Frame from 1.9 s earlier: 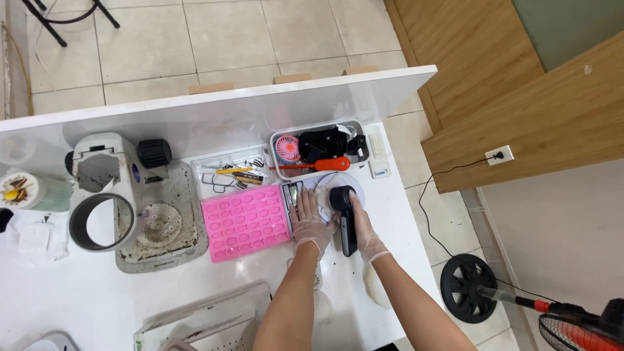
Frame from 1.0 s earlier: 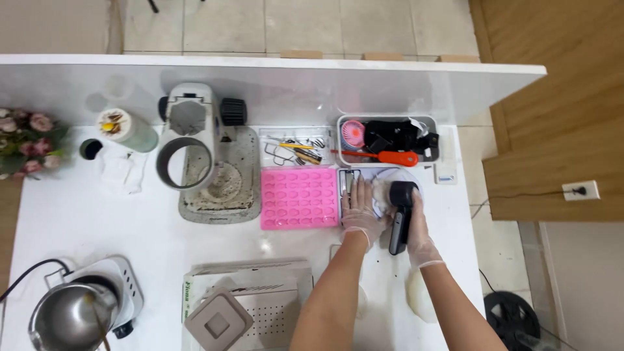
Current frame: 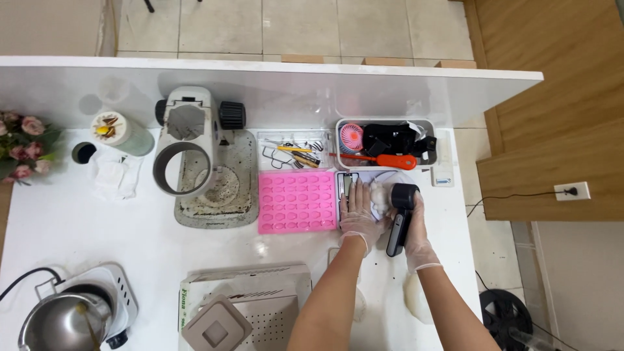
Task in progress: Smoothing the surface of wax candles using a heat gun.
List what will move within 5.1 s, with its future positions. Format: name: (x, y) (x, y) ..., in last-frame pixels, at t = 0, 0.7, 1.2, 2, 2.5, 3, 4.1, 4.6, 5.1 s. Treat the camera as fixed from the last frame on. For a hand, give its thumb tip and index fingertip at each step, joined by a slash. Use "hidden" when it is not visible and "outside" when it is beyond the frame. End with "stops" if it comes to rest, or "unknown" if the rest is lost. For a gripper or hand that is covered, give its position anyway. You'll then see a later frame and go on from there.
right hand: (421, 193)/(395, 201) (417, 194)/(394, 210) (416, 192)/(392, 211) (416, 192)/(391, 214) (414, 193)/(391, 213) (419, 191)/(396, 211) stops

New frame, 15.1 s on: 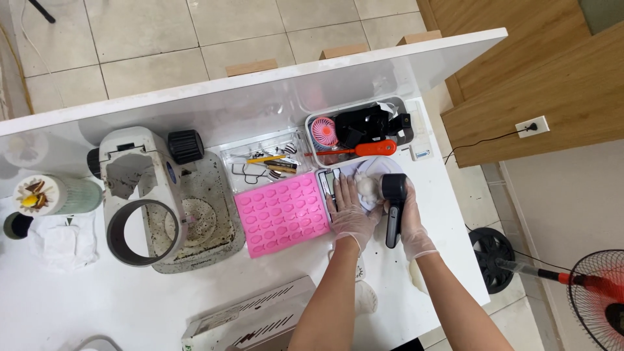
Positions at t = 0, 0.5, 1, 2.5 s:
left hand: (383, 204)/(347, 176) (380, 202)/(343, 174) (377, 202)/(342, 175) (367, 200)/(338, 174)
right hand: (411, 180)/(388, 186) (401, 177)/(379, 195) (401, 177)/(379, 184) (399, 171)/(375, 181)

